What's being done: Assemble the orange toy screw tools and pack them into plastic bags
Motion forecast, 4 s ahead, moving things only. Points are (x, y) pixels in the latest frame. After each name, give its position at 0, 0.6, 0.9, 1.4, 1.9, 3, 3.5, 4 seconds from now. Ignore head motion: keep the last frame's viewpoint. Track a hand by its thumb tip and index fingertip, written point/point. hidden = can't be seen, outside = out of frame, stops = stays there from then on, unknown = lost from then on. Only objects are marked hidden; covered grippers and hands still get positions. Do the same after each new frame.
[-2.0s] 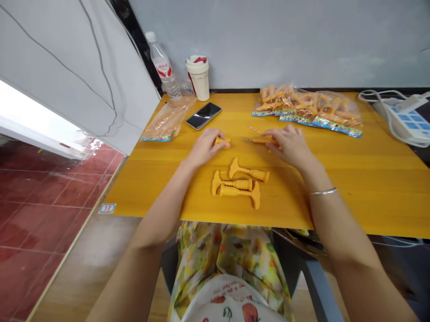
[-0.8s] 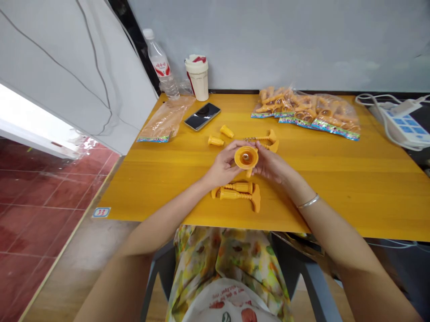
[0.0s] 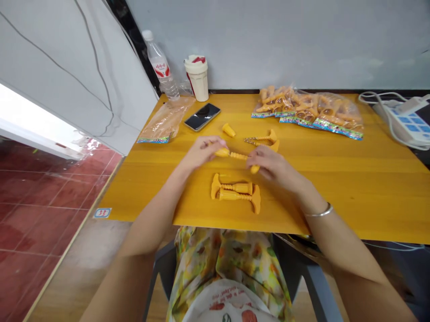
orange T-handle corkscrew: (246, 159) (259, 155) (265, 159) stops
orange T-handle corkscrew: (220, 186) (220, 186) (220, 186) (247, 160) (246, 153) (274, 139) (271, 138) (271, 138)
orange T-handle corkscrew: (251, 198) (251, 198) (251, 198) (251, 198) (251, 198) (251, 198) (247, 161) (231, 187)
orange plastic corkscrew cap: (222, 152) (219, 146) stops
orange plastic corkscrew cap: (244, 188) (244, 188) (243, 186) (240, 132) (224, 157) hidden hidden (214, 154)
orange plastic corkscrew cap: (228, 194) (228, 194) (228, 194) (228, 194) (228, 194) (228, 194) (228, 160) (209, 175)
left hand: (218, 137)/(217, 143) (219, 138)/(220, 136) (219, 134)/(220, 130) (241, 146)/(244, 144) (242, 161)/(238, 155) (229, 169)/(232, 162) (236, 164)/(240, 161) (213, 185)/(212, 179)
right hand: (256, 160)/(252, 165) (255, 165)/(259, 162) (243, 188)/(243, 183) (245, 161)/(244, 152) (257, 146)/(246, 152) (281, 134)/(284, 133) (288, 126)/(284, 126) (234, 212)/(238, 205)

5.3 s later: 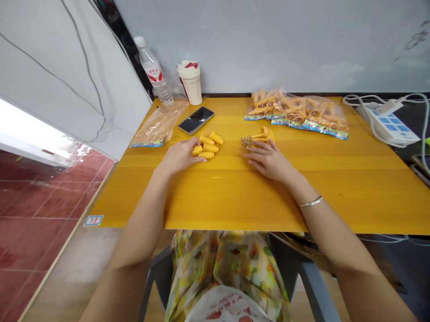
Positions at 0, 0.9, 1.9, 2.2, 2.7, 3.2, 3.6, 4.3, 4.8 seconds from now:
orange T-handle corkscrew: (259, 146) (262, 152) (258, 153) (248, 160) (244, 161) (244, 164) (244, 165) (244, 184) (244, 188)
orange plastic corkscrew cap: (206, 155) (212, 167) (204, 158) (202, 155) (202, 155) (202, 155) (202, 155) (202, 155) (207, 156)
orange plastic corkscrew cap: (197, 150) hidden (220, 161) (223, 165) (219, 163) (222, 166) (223, 167) (227, 182) (222, 186)
left hand: (206, 158)/(199, 147) (217, 175)/(215, 157) (229, 165)/(226, 160) (234, 169)/(232, 162) (232, 166)/(231, 162) (230, 167)/(229, 164) (231, 169)/(230, 166) (233, 185)/(232, 183) (212, 160)/(205, 153)
right hand: (252, 159)/(245, 156) (263, 153)/(256, 149) (260, 149)/(255, 143) (247, 158)/(245, 154) (254, 155)/(243, 146) (251, 154)/(241, 164) (242, 166)/(243, 173) (264, 142)/(262, 152) (258, 160)/(256, 153)

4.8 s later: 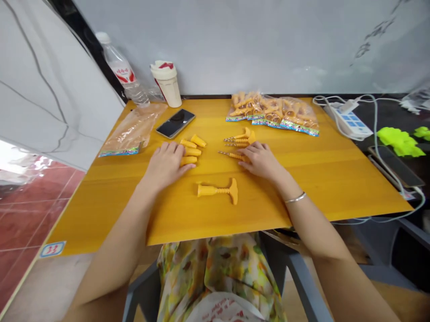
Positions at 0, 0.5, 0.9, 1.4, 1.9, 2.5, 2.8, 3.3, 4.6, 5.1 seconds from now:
orange T-handle corkscrew: (237, 157) (230, 157) (230, 156) (218, 167) (220, 166) (217, 166) (217, 174) (217, 181) stops
orange T-handle corkscrew: (246, 140) (246, 140) (246, 140) (246, 140) (246, 140) (246, 140) (244, 140) (245, 141) (221, 158) (224, 162)
orange plastic corkscrew cap: (192, 152) (192, 152) (192, 152) (192, 152) (192, 152) (192, 152) (192, 152) (194, 153) (205, 161) (203, 165)
orange plastic corkscrew cap: (189, 160) (200, 160) (200, 159) (201, 169) (200, 168) (202, 169) (202, 174) (199, 185) stops
left hand: (195, 165)/(187, 157) (204, 164)/(202, 159) (205, 164)/(202, 159) (217, 172)/(215, 167) (216, 170)/(217, 164) (214, 168)/(215, 162) (214, 177)/(213, 173) (200, 157)/(199, 149) (215, 165)/(215, 157) (218, 166)/(216, 162)
right hand: (241, 161)/(239, 153) (235, 158)/(230, 155) (237, 157)/(231, 154) (226, 169)/(219, 164) (235, 154)/(229, 149) (227, 156)/(226, 174) (246, 143)/(246, 142) (248, 144)/(250, 138) (228, 159)/(220, 156) (236, 162)/(227, 145)

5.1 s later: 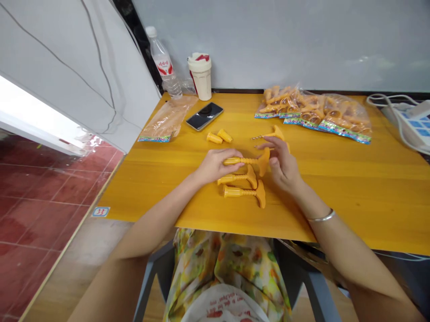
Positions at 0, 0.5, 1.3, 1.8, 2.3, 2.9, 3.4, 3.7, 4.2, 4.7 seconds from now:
orange T-handle corkscrew: (285, 147) (285, 147) (275, 149) (272, 148) (261, 153) (258, 167) (258, 160) (256, 164) (255, 161) (235, 155)
orange T-handle corkscrew: (259, 162) (256, 171) (241, 166) (243, 169) stops
orange plastic corkscrew cap: (214, 139) (214, 139) (214, 139) (217, 141) (229, 149) (234, 163) (230, 159) (235, 164) (234, 161) (217, 152)
orange plastic corkscrew cap: (232, 161) (236, 170) (224, 169) (221, 173) stops
left hand: (244, 164)/(242, 160) (247, 174)/(243, 169) (232, 162)/(229, 157) (217, 146)/(221, 139) (227, 153)/(233, 147) (245, 168)/(245, 162) (244, 163)/(242, 157) (244, 166)/(243, 160) (245, 164)/(244, 158) (227, 156)/(224, 153)
right hand: (267, 163)/(257, 143) (259, 156)/(249, 166) (278, 147)/(279, 140) (272, 150)/(269, 148) (263, 153)/(257, 149) (250, 164)/(247, 161) (265, 157)/(259, 146) (262, 154)/(248, 162) (259, 154)/(257, 172) (284, 136)/(278, 141)

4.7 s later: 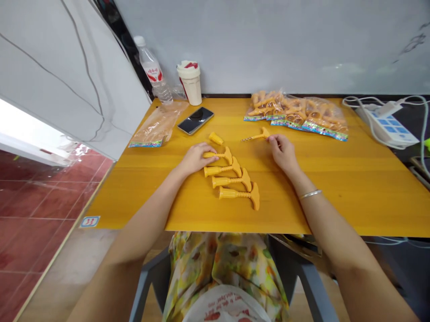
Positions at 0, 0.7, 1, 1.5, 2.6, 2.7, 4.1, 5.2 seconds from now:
orange T-handle corkscrew: (261, 135) (260, 138) (251, 139) (243, 147) (246, 151) (243, 155) (254, 144) (250, 131)
orange T-handle corkscrew: (224, 156) (223, 164) (223, 164) (223, 164) (223, 164) (223, 164) (226, 160) (246, 145)
orange T-handle corkscrew: (241, 180) (241, 180) (241, 180) (241, 180) (241, 180) (241, 180) (241, 180) (247, 157)
orange T-handle corkscrew: (250, 195) (250, 195) (250, 195) (250, 195) (250, 195) (250, 195) (250, 195) (253, 184)
orange plastic corkscrew cap: (216, 139) (217, 138) (218, 144) (220, 148) (221, 151) (222, 153) (238, 140) (236, 131)
orange plastic corkscrew cap: (209, 155) (207, 163) hidden hidden hidden hidden (208, 160) (230, 142)
orange plastic corkscrew cap: (212, 171) (212, 171) (212, 171) (212, 171) (212, 171) (212, 171) (212, 171) (223, 150)
left hand: (218, 158)/(216, 155) (217, 142)/(220, 137) (220, 149)/(223, 142) (228, 151)/(231, 145) (233, 153)/(232, 149) (233, 155)/(233, 151) (210, 165)/(211, 159) (255, 192)/(258, 160)
right hand: (270, 136)/(266, 141) (263, 141)/(260, 135) (255, 141)/(253, 136) (252, 151)/(245, 138) (244, 152)/(244, 151) (249, 145)/(245, 163) (262, 144)/(261, 135) (261, 138)/(258, 134)

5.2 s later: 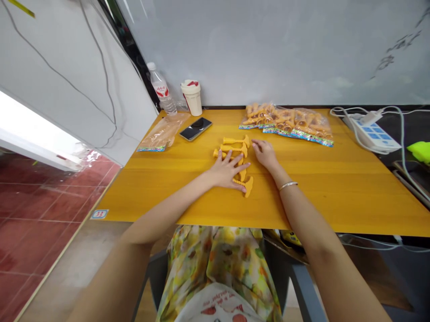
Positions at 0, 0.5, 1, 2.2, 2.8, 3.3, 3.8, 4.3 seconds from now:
orange T-handle corkscrew: (246, 185) (247, 175) (247, 175) (247, 175) (249, 174) (243, 185) (232, 205) (216, 201)
orange plastic corkscrew cap: (222, 193) (222, 193) (222, 193) (222, 193) (227, 170) (224, 175) (211, 198) (190, 191)
clear plastic bag with blue header: (163, 132) (163, 132) hidden (183, 172) (171, 182) (167, 184) (174, 188) (182, 186)
left hand: (246, 191)/(250, 163) (193, 147)/(173, 123) unknown
right hand: (253, 144)/(251, 141) (256, 143)/(253, 140) (257, 142)/(255, 141) (268, 144)/(266, 143) (248, 191)/(244, 182) (241, 200)/(240, 198) (226, 222)/(224, 218) (221, 214)/(219, 219)

